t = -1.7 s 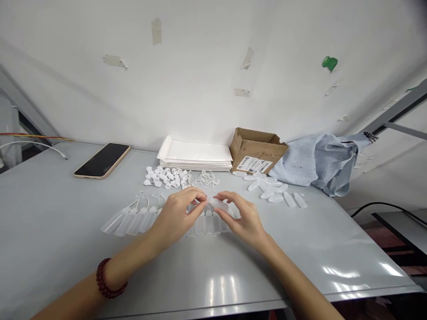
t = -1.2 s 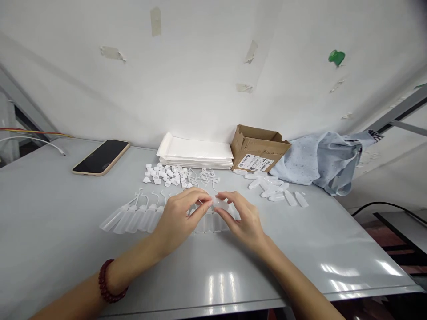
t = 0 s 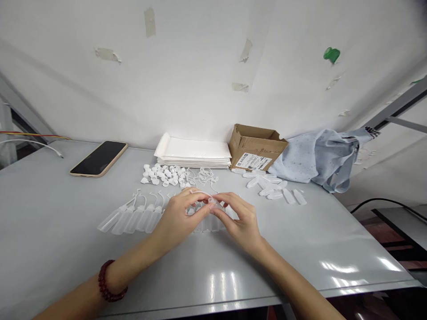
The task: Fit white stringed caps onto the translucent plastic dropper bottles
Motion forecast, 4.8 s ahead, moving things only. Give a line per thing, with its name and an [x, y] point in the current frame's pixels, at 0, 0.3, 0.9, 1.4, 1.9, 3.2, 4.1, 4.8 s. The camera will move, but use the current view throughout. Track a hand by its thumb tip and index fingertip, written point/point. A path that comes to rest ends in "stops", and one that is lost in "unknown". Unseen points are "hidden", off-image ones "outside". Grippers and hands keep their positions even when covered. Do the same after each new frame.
translucent dropper bottle: [216, 206] [214, 204] [255, 188] [261, 188] [256, 206] [248, 218] [249, 218] [250, 211]
left hand: [211, 203]/[213, 206] [212, 201]/[214, 205] [239, 216]/[245, 212] [257, 230]/[249, 225] [245, 225]/[242, 221] [248, 228]/[241, 216] [242, 227]/[241, 220] [243, 227]/[244, 219]
right hand: [215, 207]/[211, 200] [213, 209]/[210, 200] [254, 182]/[254, 179] [257, 182]/[257, 179] [252, 202]/[252, 199] [248, 212]/[249, 211] [248, 212]/[249, 214] [248, 207]/[250, 209]

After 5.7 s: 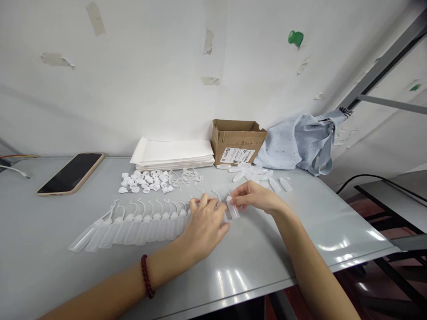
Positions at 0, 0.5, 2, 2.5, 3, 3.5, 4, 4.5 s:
left hand: [226, 222]/[225, 214] [226, 221]/[221, 213] [227, 224]/[223, 215] [226, 214]/[217, 202] [198, 182]/[192, 179] stops

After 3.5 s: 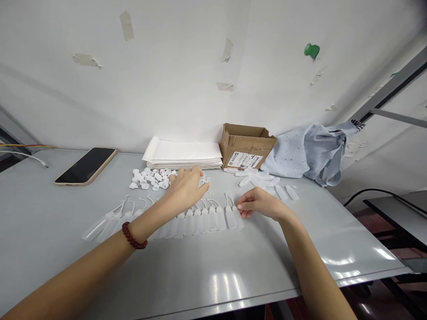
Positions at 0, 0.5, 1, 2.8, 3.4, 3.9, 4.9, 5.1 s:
left hand: [207, 182]/[201, 179] [206, 182]/[201, 179] [207, 182]/[202, 179] [199, 184]/[205, 183] [93, 208]/[104, 204] [97, 216]/[108, 214] [109, 203]/[108, 211] [111, 203]/[110, 209]
right hand: [238, 209]/[237, 212] [239, 209]/[238, 212] [239, 215]/[240, 214] [238, 203]/[241, 208] [243, 187]/[245, 192] [240, 187]/[245, 192] [242, 183]/[242, 186] [233, 183]/[232, 186]

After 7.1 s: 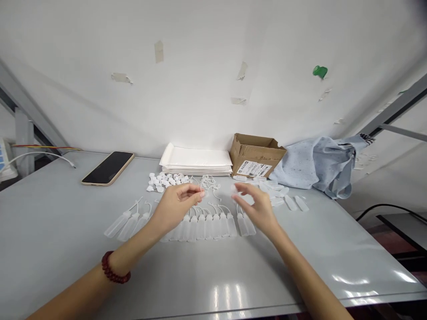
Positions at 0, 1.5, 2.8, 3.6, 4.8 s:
translucent dropper bottle: [243, 195] [219, 215] [152, 275] [161, 276] [161, 276]
left hand: [206, 192]/[204, 194] [221, 229]/[224, 202] [147, 287]/[160, 264] [171, 234]/[173, 227] [212, 186]/[213, 191]
right hand: [235, 195]/[233, 186] [224, 211]/[214, 202] [226, 209]/[219, 205] [258, 184]/[255, 184] [269, 199]/[260, 194]

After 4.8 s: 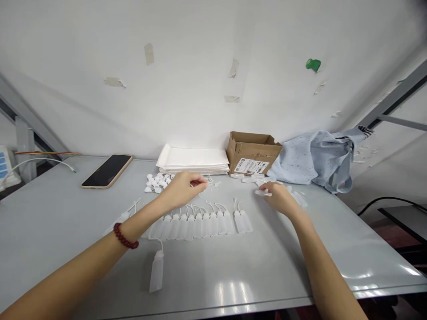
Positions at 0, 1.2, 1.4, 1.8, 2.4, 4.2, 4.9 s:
translucent dropper bottle: [264, 192] [214, 209] [214, 207] [216, 215] [214, 218] [164, 273] [171, 273]
left hand: [207, 185]/[209, 190] [209, 203]/[212, 202] [210, 209]/[215, 202] [220, 232]/[220, 203] [218, 230]/[224, 208] [157, 282]/[168, 263] [159, 278]/[170, 247]
right hand: [267, 196]/[258, 192] [214, 216]/[210, 202] [214, 216]/[212, 199] [219, 214]/[214, 205] [219, 214]/[212, 206] [223, 209]/[216, 206] [231, 199]/[225, 197]

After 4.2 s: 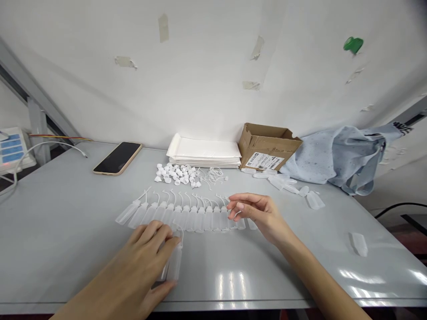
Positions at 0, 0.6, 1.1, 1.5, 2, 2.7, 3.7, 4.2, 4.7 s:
left hand: [169, 271]/[180, 253] [171, 267]/[181, 238] [201, 186]/[201, 188] [196, 177]/[200, 184] unknown
right hand: [238, 204]/[230, 200] [247, 194]/[240, 192] [265, 180]/[262, 178] [273, 184]/[267, 178] [267, 180]/[257, 175] [261, 181]/[255, 174] [225, 210]/[221, 194] [224, 210]/[221, 199] [234, 202]/[224, 197]

